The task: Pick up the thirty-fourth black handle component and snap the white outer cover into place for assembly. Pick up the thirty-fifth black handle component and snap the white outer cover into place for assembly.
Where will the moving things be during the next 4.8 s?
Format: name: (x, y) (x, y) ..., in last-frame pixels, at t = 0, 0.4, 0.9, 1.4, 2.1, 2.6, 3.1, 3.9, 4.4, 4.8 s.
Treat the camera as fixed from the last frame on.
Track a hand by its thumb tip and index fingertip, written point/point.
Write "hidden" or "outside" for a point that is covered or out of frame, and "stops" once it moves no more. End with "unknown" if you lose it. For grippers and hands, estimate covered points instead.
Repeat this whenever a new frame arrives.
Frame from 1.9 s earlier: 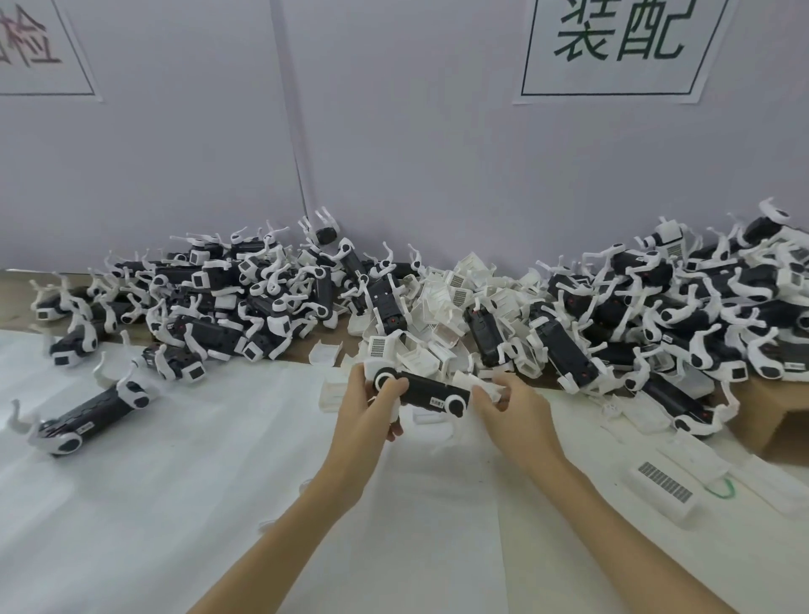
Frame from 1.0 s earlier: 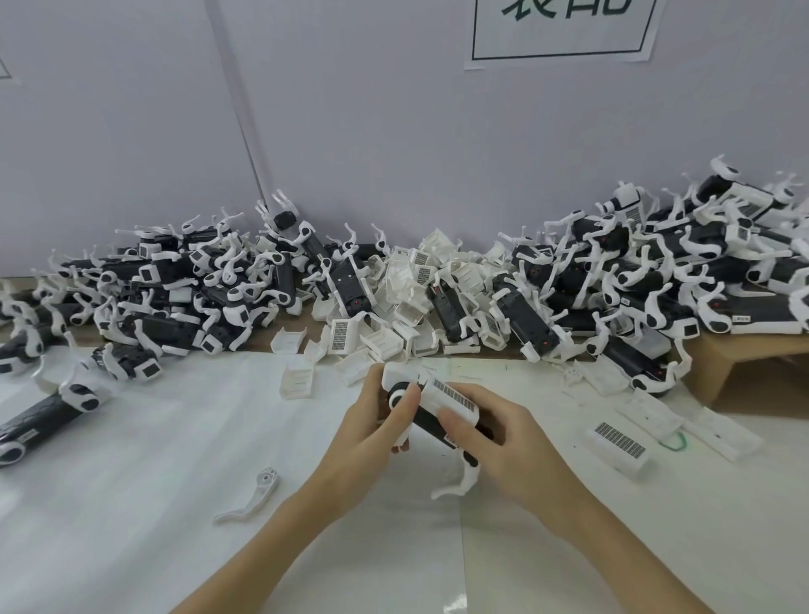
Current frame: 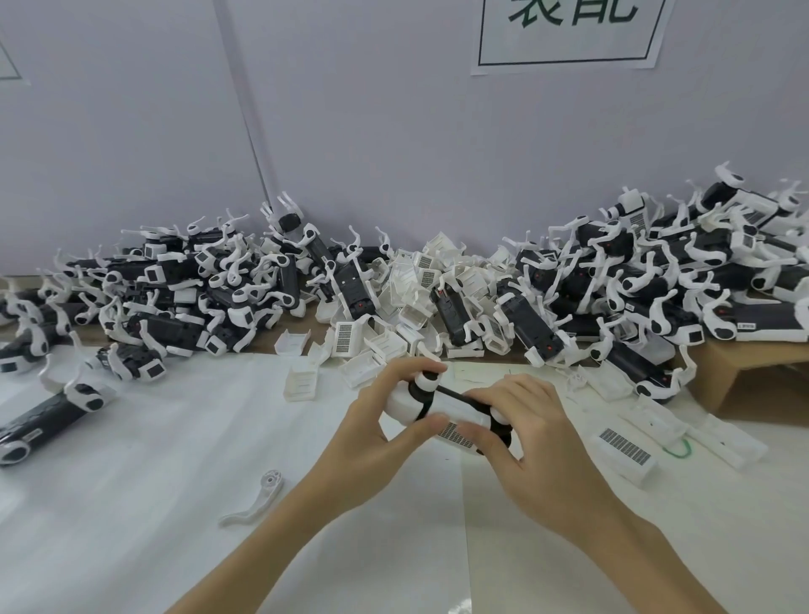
black toy body with white legs: (450, 409) (464, 439) (439, 425) (468, 427) (464, 412) (451, 408) (462, 426) (442, 410) (669, 173) hidden
white cover with grid pattern: (458, 424) (469, 423) (445, 408) (459, 409) (479, 409) (456, 417) (469, 412) (448, 391) hidden hidden
left hand: (441, 413)/(435, 365) (453, 439)/(445, 370) (439, 406)/(415, 396) (481, 431)/(468, 395) (451, 428)/(445, 372) (432, 406)/(435, 368) (460, 426)/(442, 392) (381, 369)/(425, 379) (412, 383)/(427, 393) (395, 344)/(387, 321)
right hand: (462, 417)/(464, 401) (478, 394)/(454, 418) (440, 450)/(441, 392) (459, 444)/(448, 386) (457, 442)/(459, 394) (458, 426)/(456, 397) (486, 397)/(466, 406) (471, 405)/(450, 383) (720, 186)/(646, 217) (532, 348)/(501, 360)

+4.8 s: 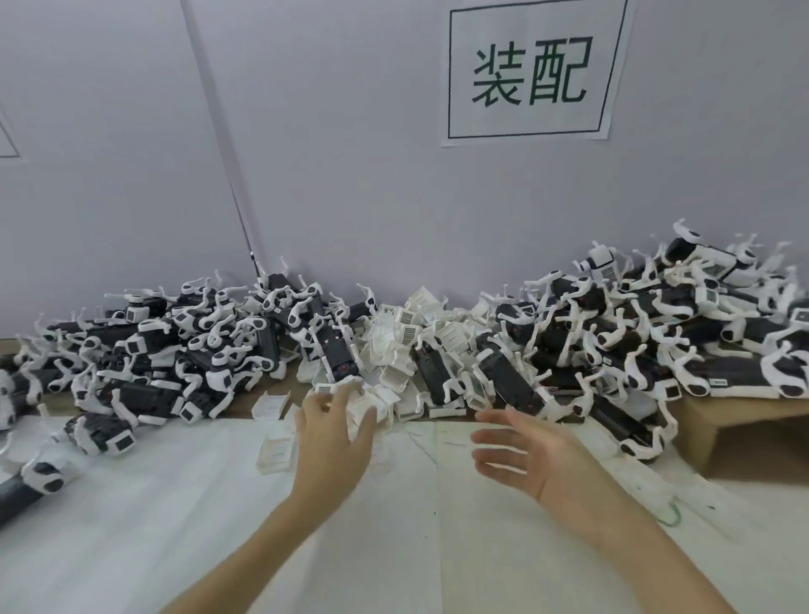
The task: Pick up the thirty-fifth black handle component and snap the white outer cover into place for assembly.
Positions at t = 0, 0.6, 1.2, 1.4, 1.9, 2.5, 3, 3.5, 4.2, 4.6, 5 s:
black toy body with white legs: (336, 352) (336, 350) (421, 497) (424, 488) (428, 468) (437, 459) (435, 464) (435, 464) (439, 461) (427, 452) (425, 465)
left hand: (371, 409)/(364, 384) (347, 353)/(335, 367) (370, 437)/(396, 444) (380, 438)/(383, 423) (398, 446)/(405, 444) (415, 495)/(402, 418) (383, 443)/(398, 416) (390, 444)/(415, 445) (383, 446)/(409, 427) (386, 436)/(418, 445) (402, 459)/(404, 432)
right hand: (506, 413)/(477, 425) (492, 434)/(467, 446) (451, 461)/(434, 457) (455, 462)/(445, 452) (461, 460)/(453, 434) (475, 484)/(456, 431) (475, 451)/(454, 451) (461, 446)/(445, 458) (440, 478)/(435, 435) (446, 481)/(438, 436) (457, 473)/(440, 464)

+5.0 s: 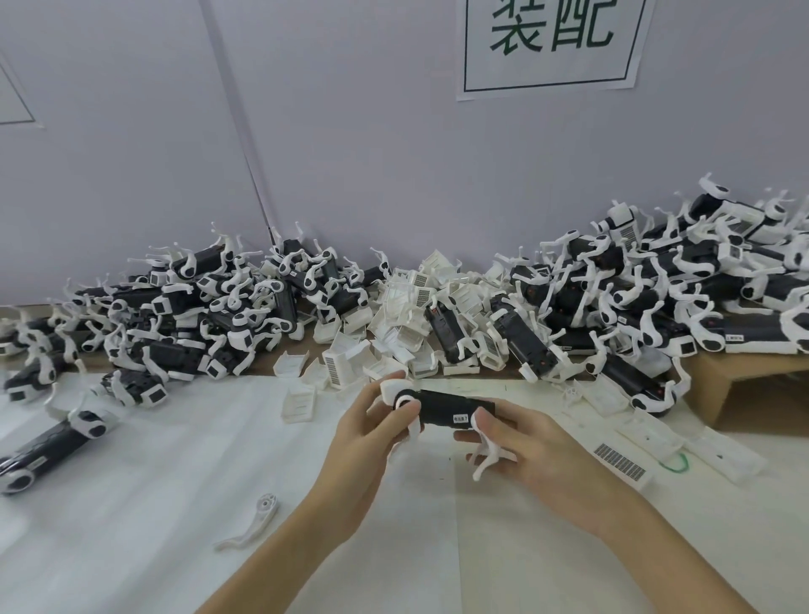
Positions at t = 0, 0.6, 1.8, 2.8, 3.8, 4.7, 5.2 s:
black toy body with white legs: (442, 409) (435, 414) (458, 427) (457, 442) (362, 383) (350, 382) (414, 422)
left hand: (420, 405)/(422, 381) (435, 439)/(413, 368) (423, 390)/(436, 393) (475, 478)/(447, 388) (315, 357)/(330, 352) (304, 360)/(322, 360) (378, 392)/(388, 371)
right hand: (473, 418)/(456, 412) (469, 434)/(460, 392) (453, 449)/(438, 403) (459, 468)/(454, 399) (452, 395)/(424, 398) (457, 397)/(450, 393) (467, 393)/(464, 382)

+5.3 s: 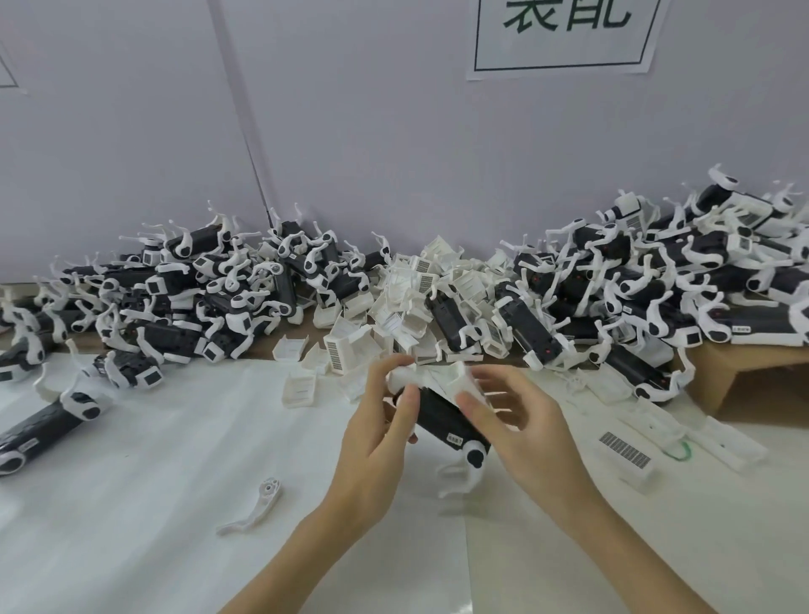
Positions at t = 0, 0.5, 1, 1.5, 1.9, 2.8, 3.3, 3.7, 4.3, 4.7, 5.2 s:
black toy body with white legs: (440, 418) (441, 426) (452, 424) (455, 405) (448, 406) (450, 427) (450, 426) (461, 406) (448, 418) (457, 424) (450, 422)
white cover with grid pattern: (450, 384) (449, 404) (455, 406) (460, 399) (453, 422) (455, 406) (454, 414) (469, 395) (456, 422) (467, 420) (460, 409)
left hand: (412, 388)/(415, 360) (418, 390)/(425, 362) (443, 421)/(448, 388) (455, 421)/(430, 344) (440, 410)/(429, 374) (449, 428)/(427, 391) (443, 440)/(437, 397) (435, 412)/(429, 358) (440, 409)/(437, 376) (448, 406)/(439, 373) (455, 427)/(434, 382)
right hand: (463, 394)/(463, 374) (437, 445)/(445, 382) (444, 438)/(467, 406) (471, 404)/(465, 393) (456, 422)/(456, 398) (487, 394)/(454, 402) (451, 448)/(453, 413) (459, 430)/(473, 393) (452, 437)/(457, 385) (475, 394)/(468, 413) (469, 406)/(453, 395)

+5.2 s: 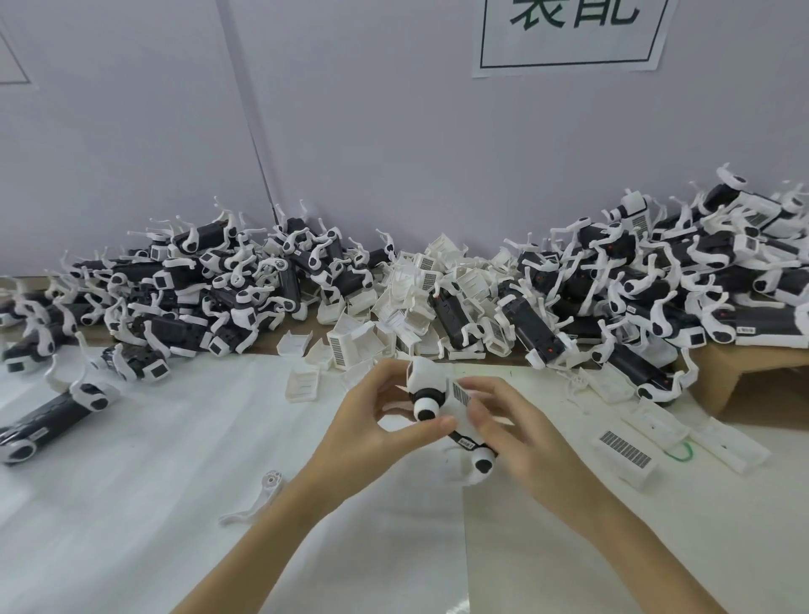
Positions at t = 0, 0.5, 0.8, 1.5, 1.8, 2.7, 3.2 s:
black toy body with white legs: (450, 418) (446, 409) (471, 410) (469, 408) (466, 411) (438, 399) (454, 403)
white cover with grid pattern: (460, 405) hidden hidden hidden (487, 408) (449, 384) hidden
left hand: (455, 423)/(434, 378) (484, 432)/(428, 384) (454, 391)/(442, 400) (456, 394)/(425, 402) (472, 411)/(433, 396) (433, 394)/(416, 383) (404, 356)/(420, 395)
right hand: (468, 403)/(453, 392) (455, 439)/(444, 396) (468, 429)/(447, 391) (463, 426)/(449, 380) (454, 430)/(449, 374) (467, 415)/(453, 370) (487, 394)/(453, 387)

